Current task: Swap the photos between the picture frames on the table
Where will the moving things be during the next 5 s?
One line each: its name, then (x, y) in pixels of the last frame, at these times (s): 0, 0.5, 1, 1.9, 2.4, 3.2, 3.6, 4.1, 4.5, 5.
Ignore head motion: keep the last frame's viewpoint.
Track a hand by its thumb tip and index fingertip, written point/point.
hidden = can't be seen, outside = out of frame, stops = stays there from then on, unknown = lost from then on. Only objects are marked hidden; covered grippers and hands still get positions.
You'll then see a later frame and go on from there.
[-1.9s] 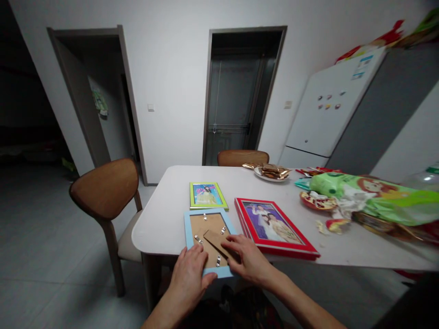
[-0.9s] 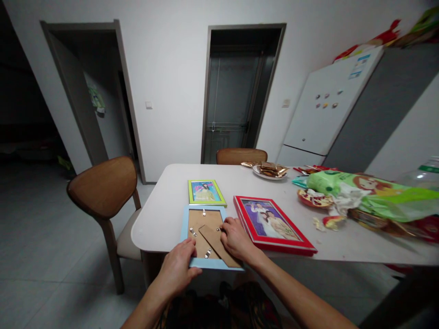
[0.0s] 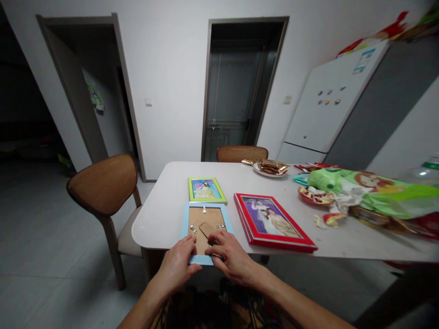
light blue picture frame: (206, 232) (207, 233) (207, 233) (206, 233) (207, 235) (207, 232) (222, 209) (272, 208) (272, 212) (270, 213)
left hand: (197, 268)/(198, 256) (198, 269)/(198, 253) (198, 270)/(198, 254) (199, 272)/(200, 251) (200, 272)/(201, 254) (209, 270)/(214, 254) (224, 223)/(219, 218) (260, 226)/(250, 207) (254, 235)/(249, 219) (209, 223)/(206, 211)
right hand: (214, 257)/(206, 257) (198, 232)/(192, 232) (201, 228)/(193, 224) (201, 207)/(204, 206) (204, 209)/(204, 210) (223, 202)/(219, 202) (225, 222)/(218, 221) (294, 210)/(291, 203) (288, 210)/(287, 203) (209, 204)/(206, 199)

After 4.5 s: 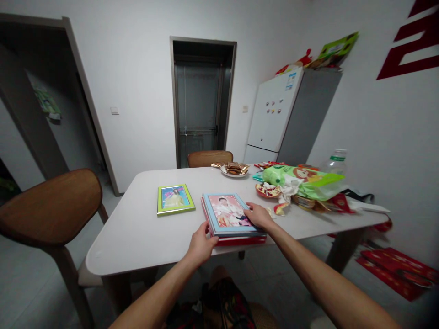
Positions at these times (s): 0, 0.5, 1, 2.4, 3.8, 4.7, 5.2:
lime green picture frame: (175, 198) (173, 199) (173, 228) (164, 234) (168, 239) stops
brown backing board with stand: hidden hidden hidden (153, 235) (161, 236) (163, 238) (166, 237)
photo of woman in yellow dress: (175, 197) (173, 198) (173, 226) hidden hidden hidden hidden
left hand: (216, 238)/(212, 223) (174, 235)/(172, 222) (182, 267)/(181, 243) (149, 257)/(139, 242) (153, 273)/(158, 245) (154, 275)/(159, 256) (155, 274)/(160, 260)
right hand: (245, 209)/(245, 202) (176, 214)/(174, 210) (188, 251)/(176, 244) (173, 245)/(167, 238) (155, 237)/(155, 237) (169, 223)/(167, 221) (170, 223)/(166, 218)

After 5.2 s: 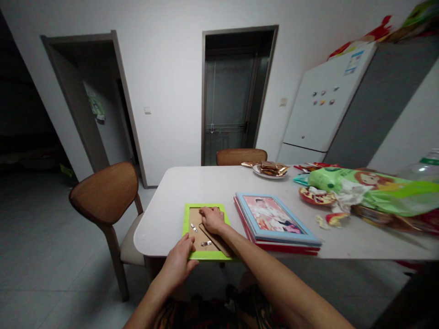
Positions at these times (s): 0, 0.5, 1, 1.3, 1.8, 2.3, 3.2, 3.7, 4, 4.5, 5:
brown backing board with stand: (206, 229) (205, 228) (205, 229) (203, 229) (202, 224) (165, 223) (152, 227) stops
photo of woman in yellow dress: hidden hidden hidden hidden hidden (206, 229) (207, 223) (180, 220) (179, 228) (181, 230) (180, 226)
left hand: (194, 263)/(198, 250) (194, 263)/(198, 251) (195, 262)/(198, 248) (194, 264)/(197, 251) (196, 252)/(194, 232) (153, 232)/(150, 225) (213, 245)/(211, 227) (170, 228)/(167, 213) (159, 242)/(158, 231) (163, 243)/(163, 236) (189, 250)/(190, 230)
right hand: (204, 217)/(199, 211) (218, 219)/(214, 215) (221, 220)/(218, 216) (212, 236)/(215, 230) (213, 230)/(213, 227) (216, 222)/(216, 212) (223, 220)/(227, 205) (229, 222)/(229, 210) (229, 226)/(228, 216) (223, 228)/(222, 218) unknown

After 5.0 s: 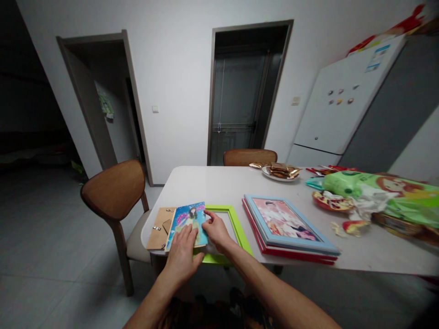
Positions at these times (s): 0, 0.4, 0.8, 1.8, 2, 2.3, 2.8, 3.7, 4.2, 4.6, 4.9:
brown backing board with stand: (163, 228) (163, 228) (163, 228) (163, 228) (163, 228) (172, 229) (170, 220) (223, 231) stops
photo of woman in yellow dress: (188, 226) (192, 209) (216, 222) (215, 230) (216, 231) (219, 230) (219, 230) hidden hidden hidden hidden
left hand: (197, 250)/(199, 230) (186, 222)/(188, 214) (202, 231)/(197, 219) (209, 249)/(210, 238) (203, 248)/(205, 235) (166, 255)/(166, 235) (170, 244)/(168, 226) (218, 264)/(214, 250) (217, 265)/(212, 249) (215, 263)/(212, 245) (214, 262)/(212, 245)

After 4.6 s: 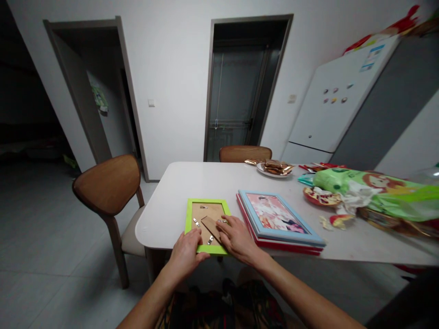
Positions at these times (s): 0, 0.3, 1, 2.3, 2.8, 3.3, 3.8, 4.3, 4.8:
light blue picture frame: (275, 215) (275, 215) (275, 215) (275, 215) (275, 215) (275, 215) (275, 215) (236, 215) (209, 201)
lime green picture frame: (209, 226) (209, 225) (210, 227) (210, 233) (205, 216) (259, 194) (278, 210) (235, 196) (207, 185)
brown backing board with stand: (209, 224) (208, 224) (208, 224) (209, 231) (206, 214) hidden hidden hidden hidden
photo of woman in yellow dress: hidden hidden hidden hidden hidden (258, 192) (278, 208) (235, 195) (207, 185)
red picture frame: (281, 247) (281, 247) (281, 247) (281, 247) (281, 247) (281, 247) (281, 247) (239, 223) (211, 205)
left hand: (208, 255)/(206, 239) (207, 254)/(205, 238) (205, 259)/(204, 240) (207, 267)/(204, 250) (209, 239)/(212, 230) (250, 208)/(234, 194) (265, 234)/(256, 217) (222, 220)/(221, 207) (193, 204)/(191, 194)
right hand: (221, 233)/(216, 227) (212, 251)/(207, 247) (197, 229)/(195, 229) (207, 200)/(208, 204) (232, 209)/(229, 207) (276, 201)/(273, 191) (300, 210)/(297, 204) (255, 198)/(252, 197) (226, 183)/(226, 181)

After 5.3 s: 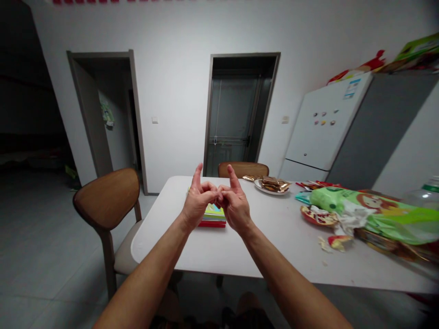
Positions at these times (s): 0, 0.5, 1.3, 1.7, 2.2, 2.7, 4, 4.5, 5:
lime green picture frame: (213, 211) (213, 211) (204, 204) (217, 226) (214, 257) (210, 255) stops
photo of woman in yellow dress: (213, 209) (213, 209) (204, 202) (218, 225) hidden hidden hidden hidden hidden
left hand: (218, 194)/(201, 166) (210, 198)/(211, 201) (198, 216)/(201, 223) (209, 229)/(208, 222) (224, 298)/(235, 276) (223, 295)/(232, 278) (189, 257)/(187, 240) stops
right hand: (221, 195)/(228, 168) (218, 203)/(212, 201) (210, 221)/(208, 213) (220, 223)/(222, 210) (233, 248)/(228, 234) (230, 252)/(226, 239) (205, 231)/(202, 230) (195, 253)/(194, 250) (203, 261)/(201, 258)

